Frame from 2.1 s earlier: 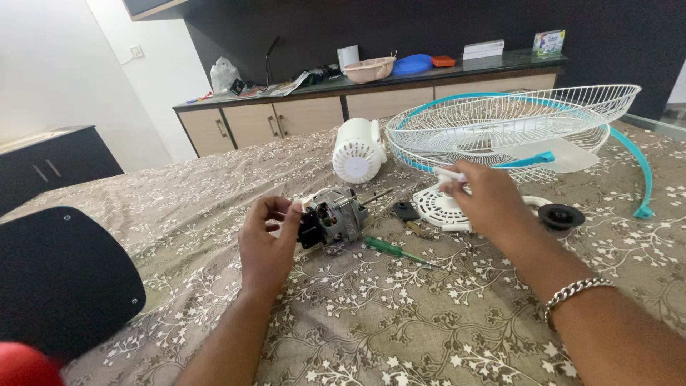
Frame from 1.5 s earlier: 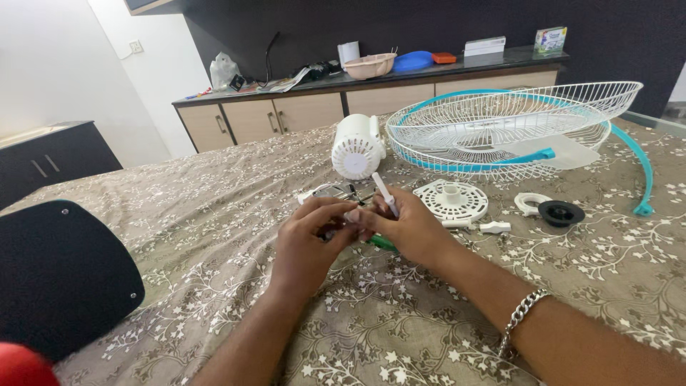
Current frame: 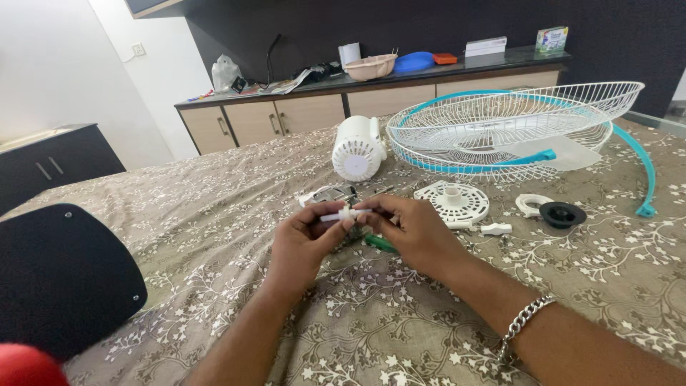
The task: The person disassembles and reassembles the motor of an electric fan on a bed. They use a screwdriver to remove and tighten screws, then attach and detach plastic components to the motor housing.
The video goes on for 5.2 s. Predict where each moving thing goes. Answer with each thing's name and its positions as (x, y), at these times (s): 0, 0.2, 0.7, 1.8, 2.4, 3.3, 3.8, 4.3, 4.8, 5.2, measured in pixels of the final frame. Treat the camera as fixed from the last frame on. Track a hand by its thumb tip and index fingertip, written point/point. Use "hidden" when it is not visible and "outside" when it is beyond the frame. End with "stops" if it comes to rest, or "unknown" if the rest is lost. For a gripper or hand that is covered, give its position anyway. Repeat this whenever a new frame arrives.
metal fan motor with black gearbox: (337, 200) (337, 200) (337, 200) (337, 200) (337, 200) (331, 215) (328, 214) (324, 208) stops
white plastic shaft: (345, 216) (349, 212) (351, 203) (346, 218) (344, 219) (354, 206) (343, 215) (323, 225) (315, 225) (311, 222)
small white plastic gear: (346, 216) (342, 212) (328, 205) (348, 217) (350, 218) (356, 206) (346, 215) (318, 223) (312, 223) (308, 220)
left hand: (345, 225)/(342, 207) (345, 220)/(342, 200) (335, 218)/(322, 198) (348, 227)/(325, 191) (352, 230)/(334, 201) (322, 233)/(300, 214) (322, 236)/(301, 211) (288, 221)/(303, 212) (286, 219)/(302, 209) (296, 225)/(303, 212)
right hand: (360, 219)/(359, 212) (364, 210)/(362, 206) (373, 206)/(369, 197) (366, 217)/(363, 208) (364, 220)/(364, 216) (366, 218)/(370, 212) (356, 231)/(360, 221) (330, 238)/(333, 225) (318, 234)/(320, 227) (320, 227)/(317, 222)

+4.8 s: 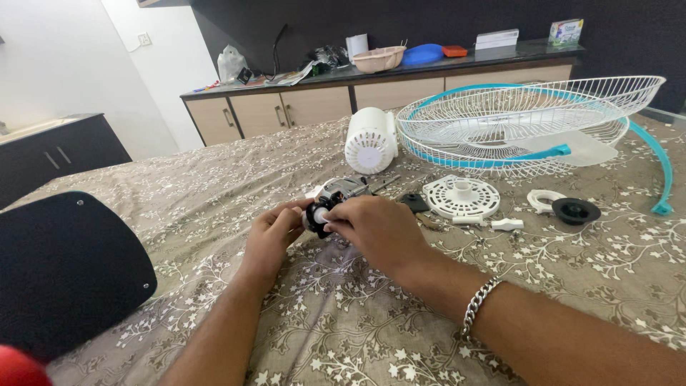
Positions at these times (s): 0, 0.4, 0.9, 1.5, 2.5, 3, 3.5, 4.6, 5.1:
black plastic gearbox cover: (414, 202) (414, 202) (414, 202) (414, 202) (418, 160) (335, 200) (326, 212) (319, 213) (318, 214)
left hand: (295, 211)/(311, 200) (305, 217)/(312, 204) (314, 220)/(312, 200) (313, 217)/(310, 200) (313, 220)/(311, 200) (307, 205)/(305, 209) (310, 214)/(314, 204) (318, 233)/(311, 197) (325, 225)/(315, 206)
right hand: (328, 226)/(330, 220) (330, 219)/(327, 214) (328, 219)/(348, 220) (413, 187)/(418, 184) (423, 159)/(428, 144) (354, 226)/(353, 216) (345, 243)/(349, 228) (348, 257)/(349, 247) (348, 257)/(350, 251)

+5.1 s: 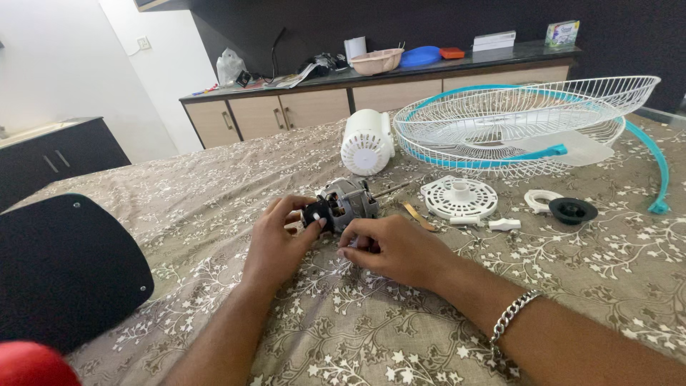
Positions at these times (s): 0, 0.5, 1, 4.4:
left hand: (322, 225)/(313, 207) (323, 228)/(310, 202) (324, 227)/(310, 204) outside
right hand: (346, 257)/(348, 251) (418, 196)/(414, 187) (428, 224)/(428, 216) (412, 173)/(416, 167)

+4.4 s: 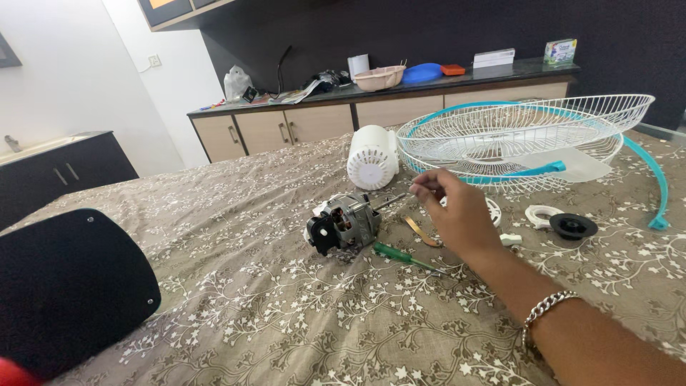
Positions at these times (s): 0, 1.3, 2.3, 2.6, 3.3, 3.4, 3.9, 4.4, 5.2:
metal fan motor with black gearbox: (347, 223) (334, 215) (337, 223) (345, 223) (347, 225) (347, 225) (343, 219) stops
green-handled screwdriver: (404, 257) (404, 257) (404, 257) (404, 257) (377, 195) (373, 186) (358, 235) (357, 229) (362, 229)
left hand: outside (326, 242)/(318, 217) (328, 240)/(320, 215) (329, 240)/(320, 221) (329, 236)/(324, 216) (329, 235)/(325, 217) (328, 234)/(315, 218) stops
right hand: (413, 190)/(417, 184) (332, 223)/(333, 220) (348, 210)/(368, 215) (391, 244)/(415, 244) (380, 191)/(378, 190) (376, 186)/(379, 187) (351, 246)/(350, 230) (354, 240)/(356, 226) (353, 237)/(361, 228)

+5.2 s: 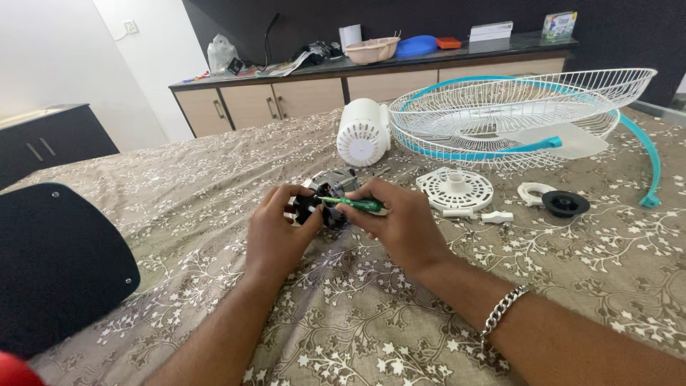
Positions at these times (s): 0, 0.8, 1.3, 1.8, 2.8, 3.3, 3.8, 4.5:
right hand: (342, 210)/(351, 201) (345, 213)/(354, 210) (345, 220)/(359, 207) (349, 212)/(371, 217) (341, 212)/(362, 213) (345, 210)/(366, 207) (355, 209)/(368, 204) (349, 209)/(372, 214)

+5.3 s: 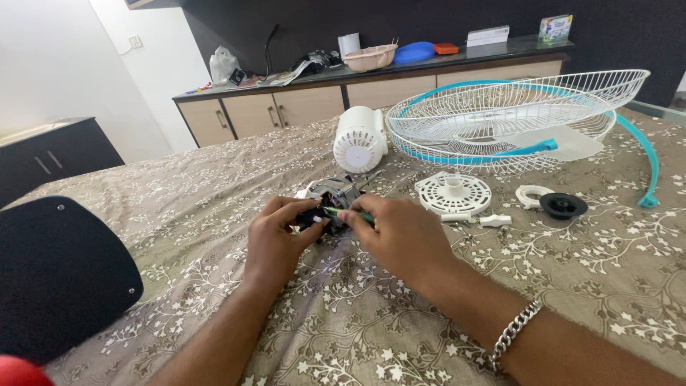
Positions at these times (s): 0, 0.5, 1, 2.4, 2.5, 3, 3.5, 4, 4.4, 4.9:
white plastic shaft: (317, 219) (317, 219) (317, 219) (317, 219) (317, 219) (301, 213) (303, 211) (306, 202) (297, 197) (289, 202)
black plastic gearbox cover: (312, 217) (311, 216) (312, 216) (303, 213) (301, 212) (305, 215) (307, 216) (312, 207) (306, 203) (302, 204)
green-handled screwdriver: (349, 214) (353, 214) (349, 204) (422, 240) (420, 241) (384, 211) (366, 227) (367, 228) (357, 217) (330, 198)
left hand: (322, 226)/(316, 204) (322, 225)/(316, 203) (324, 224)/(317, 200) (310, 225)/(292, 195) (309, 223)/(289, 195) (319, 240)/(298, 192) (318, 238)/(310, 196) (320, 232)/(308, 191) (316, 225)/(300, 188) (314, 229)/(294, 191)
right hand: (344, 215)/(356, 216) (351, 221)/(364, 224) (363, 200)/(367, 229) (413, 271)/(418, 262) (415, 269)/(418, 258) (372, 223)/(369, 216) (362, 249)/(361, 245) (360, 245)/(349, 239) (344, 239)/(338, 233) (314, 219)/(310, 213)

